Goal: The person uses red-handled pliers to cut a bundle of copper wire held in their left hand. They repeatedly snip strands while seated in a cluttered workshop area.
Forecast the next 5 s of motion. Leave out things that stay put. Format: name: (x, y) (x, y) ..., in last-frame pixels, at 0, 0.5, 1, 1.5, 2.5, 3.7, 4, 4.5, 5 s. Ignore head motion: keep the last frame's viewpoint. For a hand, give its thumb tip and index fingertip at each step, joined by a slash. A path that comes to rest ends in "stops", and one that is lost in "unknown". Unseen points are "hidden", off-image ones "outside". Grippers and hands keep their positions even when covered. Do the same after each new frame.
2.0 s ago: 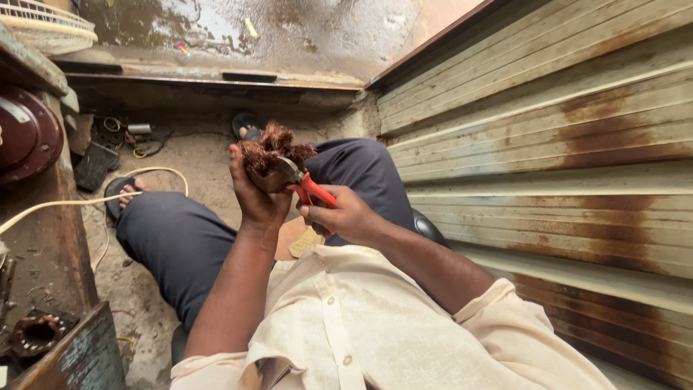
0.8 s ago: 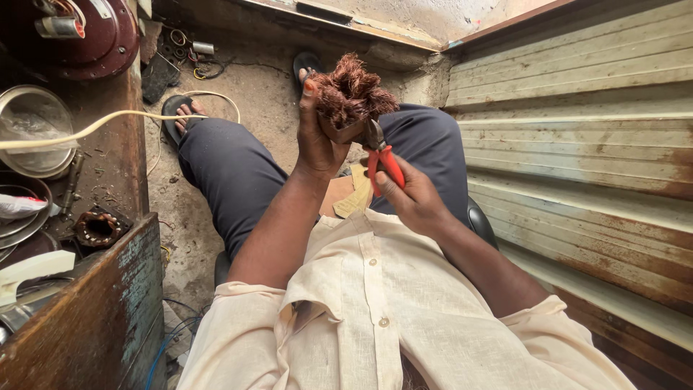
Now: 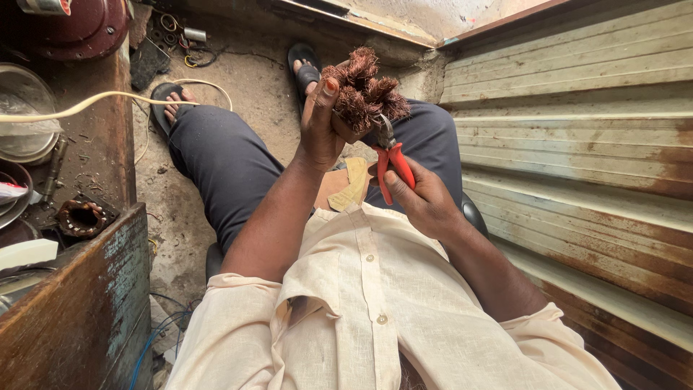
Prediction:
motor stator with copper wire bundle: (360, 97) (357, 95) (349, 94) (347, 101) (349, 101) (338, 101) stops
red-handled pliers: (391, 154) (382, 148) (375, 146) (370, 151) (377, 147) (365, 141) (364, 141) (362, 141) (364, 135)
left hand: (329, 81)/(359, 66) (320, 81)/(354, 66) (307, 77)/(344, 65) (304, 79)/(337, 67) (310, 83)/(346, 70) (300, 82)/(328, 73) (296, 84)/(322, 77) (296, 84)/(324, 74) (296, 84)/(318, 72)
right hand: (388, 174)/(376, 162) (375, 165)/(363, 160) (359, 166)/(356, 163) (356, 170)/(355, 162) (371, 170)/(364, 169) (355, 161)/(349, 163) (353, 160)/(346, 161) (354, 158)/(347, 160) (359, 154)/(350, 153)

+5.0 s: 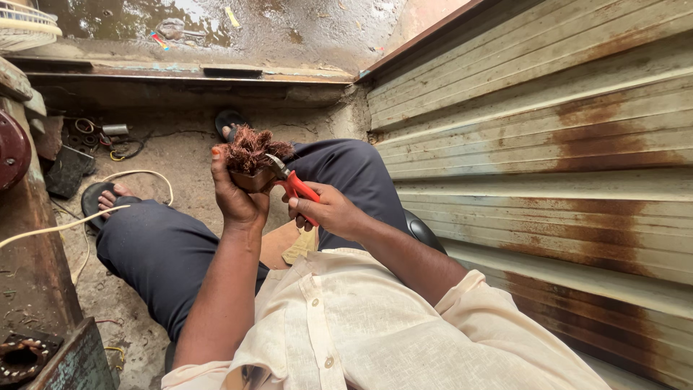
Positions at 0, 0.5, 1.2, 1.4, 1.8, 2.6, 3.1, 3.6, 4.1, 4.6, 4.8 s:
motor stator with copper wire bundle: (256, 158) (256, 157) (257, 157) (257, 159) (255, 160) (258, 161) (261, 162) (259, 162) (255, 160) (263, 151) (281, 153)
red-handled pliers: (292, 182) (292, 188) (290, 187) (292, 189) (291, 192) (291, 196) (291, 196) (291, 191) (288, 186) (305, 193) (318, 198)
left hand: (214, 154)/(234, 138) (214, 156)/(239, 138) (214, 152)/(242, 134) (214, 154)/(244, 138) (212, 154)/(242, 138) (218, 153)/(247, 135) (217, 154)/(247, 137) (218, 156)/(241, 138) (213, 154)/(237, 138) (206, 140)/(251, 121) (225, 137)/(274, 119)
right hand: (291, 200)/(285, 200) (291, 208)/(281, 195) (289, 205)/(280, 197) (284, 204)/(282, 206) (286, 211)/(283, 216) (288, 218)/(281, 210) (288, 217)/(281, 211) (290, 214)/(281, 208) (287, 210)/(279, 201) (300, 218)/(294, 205) (306, 217)/(298, 205)

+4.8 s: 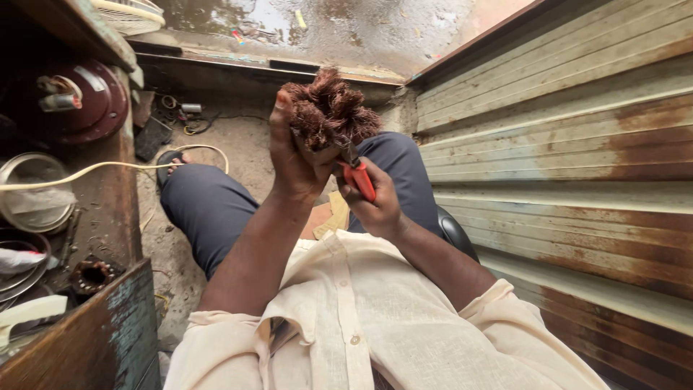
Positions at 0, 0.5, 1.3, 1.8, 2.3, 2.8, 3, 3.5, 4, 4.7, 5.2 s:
motor stator with copper wire bundle: (326, 117) (312, 137) (337, 138) (332, 126) (327, 115) (322, 117) (319, 120) (320, 118) (321, 116) (327, 117) (330, 119)
red-handled pliers: (356, 171) (340, 183) (361, 182) (352, 163) (341, 151) (336, 155) (335, 159) (337, 154) (345, 149) stops
left hand: (278, 95)/(324, 85) (263, 124)/(308, 109) (293, 121)/(336, 111) (297, 114)/(330, 108) (292, 97)/(327, 93) (288, 104)/(315, 102) (287, 108)/(310, 105) (288, 108)/(314, 102) (287, 104)/(320, 100) (295, 107)/(324, 102) (299, 106)/(326, 102)
right hand: (344, 189)/(338, 175) (337, 202)/(331, 188) (368, 200)/(353, 192) (358, 175)/(343, 171) (332, 167)/(329, 171) (322, 174)/(325, 174) (323, 174)/(328, 175) (329, 169)/(327, 164) (341, 165)/(336, 156) (343, 161)/(336, 148) (346, 158)/(337, 152)

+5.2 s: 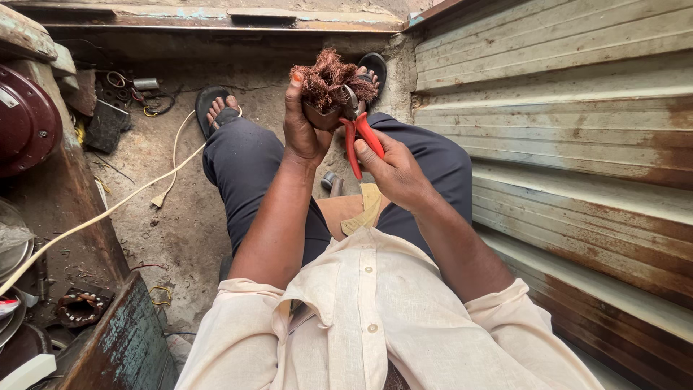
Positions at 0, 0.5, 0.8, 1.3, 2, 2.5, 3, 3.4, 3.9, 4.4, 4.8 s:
motor stator with copper wire bundle: (334, 90) (322, 92) (322, 94) (322, 97) (319, 95) (323, 100) (309, 97) (312, 99) (316, 100) (322, 104) (330, 106)
red-handled pliers: (356, 127) (348, 129) (346, 129) (343, 130) (343, 129) (347, 138) (337, 137) (338, 135) (345, 135) (349, 144) (353, 148)
left hand: (293, 77)/(326, 66) (285, 79)/(307, 71) (283, 78)/(307, 70) (284, 79)/(311, 72) (280, 77)/(308, 71) (286, 86)/(310, 80) (270, 85)/(303, 75) (271, 84)/(302, 76) (275, 84)/(311, 78) (285, 86)/(315, 79) (294, 83)/(322, 81)
right hand: (357, 144)/(344, 132) (337, 145)/(333, 146) (330, 151)/(331, 154) (329, 147)/(327, 150) (331, 145)/(334, 146) (334, 153)/(332, 145) (337, 159)/(333, 142) (339, 157)/(336, 142) (340, 156)/(339, 147) (340, 161)/(338, 157) (341, 161)/(343, 153)

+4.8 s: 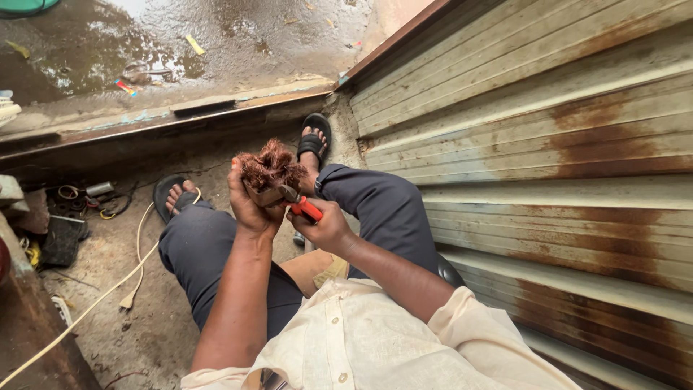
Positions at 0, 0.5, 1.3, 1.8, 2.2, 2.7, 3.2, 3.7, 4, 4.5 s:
right hand: (293, 218)/(294, 210) (290, 213)/(289, 203) (296, 221)/(290, 209) (297, 214)/(292, 200) (299, 210)/(293, 208) (291, 213)/(287, 210) (291, 210)/(285, 201) (307, 225)/(294, 206) (303, 229)/(295, 210) (305, 222)/(298, 209)

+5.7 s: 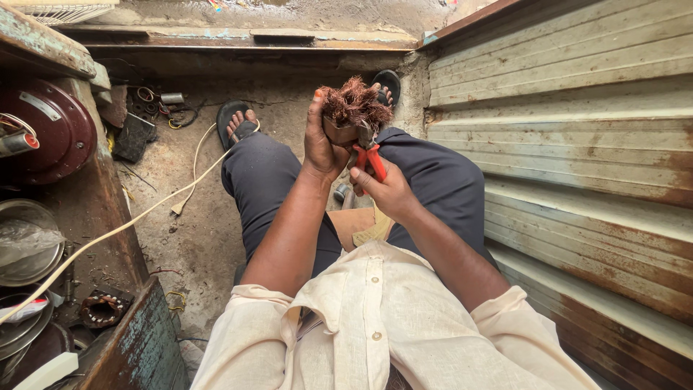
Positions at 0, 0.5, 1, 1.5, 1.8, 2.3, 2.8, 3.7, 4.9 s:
red-handled pliers: (367, 153) (365, 155) (358, 157) (359, 174) (367, 170) (366, 160) stops
right hand: (355, 170)/(353, 169) (352, 165)/(352, 151) (352, 160)/(352, 148) (357, 191)/(356, 165) (363, 190)/(359, 169) (362, 178)/(356, 166) (368, 172)/(361, 168) (353, 169)/(354, 167) (361, 171)/(355, 162)

